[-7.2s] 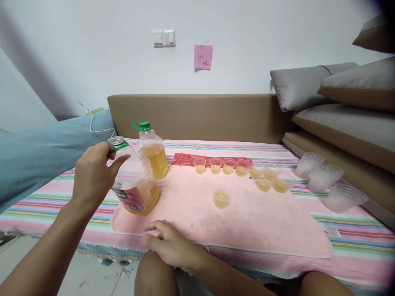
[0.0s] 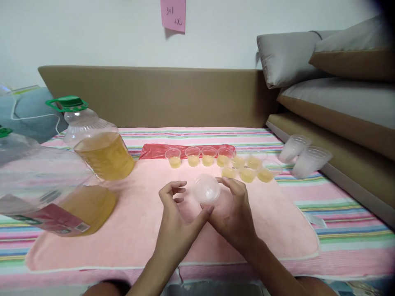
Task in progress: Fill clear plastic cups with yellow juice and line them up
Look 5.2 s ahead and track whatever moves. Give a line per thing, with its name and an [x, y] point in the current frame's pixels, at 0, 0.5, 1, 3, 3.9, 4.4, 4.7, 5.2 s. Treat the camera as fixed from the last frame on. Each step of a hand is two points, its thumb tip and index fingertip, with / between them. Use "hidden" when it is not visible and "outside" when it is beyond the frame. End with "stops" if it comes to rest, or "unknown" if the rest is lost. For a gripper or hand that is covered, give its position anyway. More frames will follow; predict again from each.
short stack of clear plastic cups: [207, 191] [209, 191] [207, 193] [346, 184] [332, 183] [331, 184] [332, 184] [337, 190]
right hand: [207, 202]/[223, 179] [211, 200]/[221, 182] [212, 200]/[216, 189] [337, 183]/[390, 190] [318, 183]/[361, 186] [316, 185]/[362, 187] [325, 182]/[369, 187] [290, 180]/[315, 170]

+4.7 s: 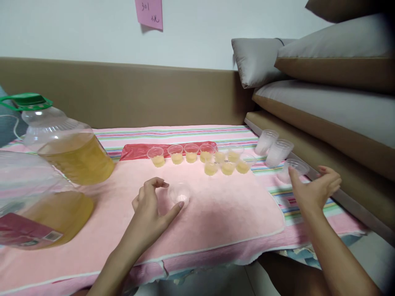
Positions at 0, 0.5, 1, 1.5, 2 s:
left hand: [180, 201]/[164, 187] [180, 202]/[168, 188] [149, 193]/[152, 199] [162, 209]/[169, 197] [164, 209]/[170, 196]
right hand: [288, 170]/[319, 171] [258, 170]/[277, 159] [239, 174]/[251, 164] [197, 204]/[191, 196] [195, 204]/[191, 196]

